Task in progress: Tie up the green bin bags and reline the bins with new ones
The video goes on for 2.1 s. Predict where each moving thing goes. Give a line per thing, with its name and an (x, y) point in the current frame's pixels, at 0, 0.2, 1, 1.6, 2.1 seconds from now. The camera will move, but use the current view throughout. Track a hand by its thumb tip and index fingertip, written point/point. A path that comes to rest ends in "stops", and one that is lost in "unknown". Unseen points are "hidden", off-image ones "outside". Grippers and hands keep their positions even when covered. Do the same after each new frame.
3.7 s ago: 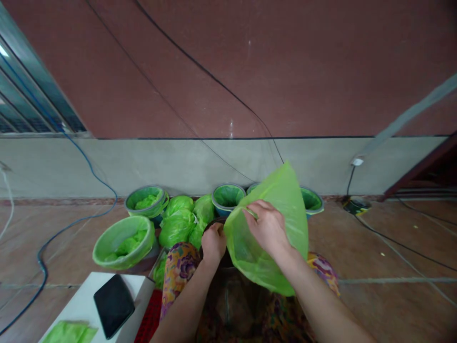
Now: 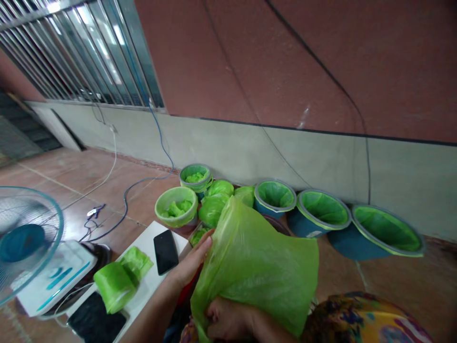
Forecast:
green plastic bin bag: (256, 269) (254, 270) (232, 275) (211, 276) (227, 269)
left hand: (208, 239)/(215, 231) (221, 257)/(220, 232) (200, 266)/(200, 255) (177, 270)/(174, 257) (187, 258)/(188, 255)
right hand: (215, 342)/(210, 342) (214, 341)/(206, 342) (234, 256)/(231, 257) (251, 252)/(263, 237) (270, 248)/(266, 245)

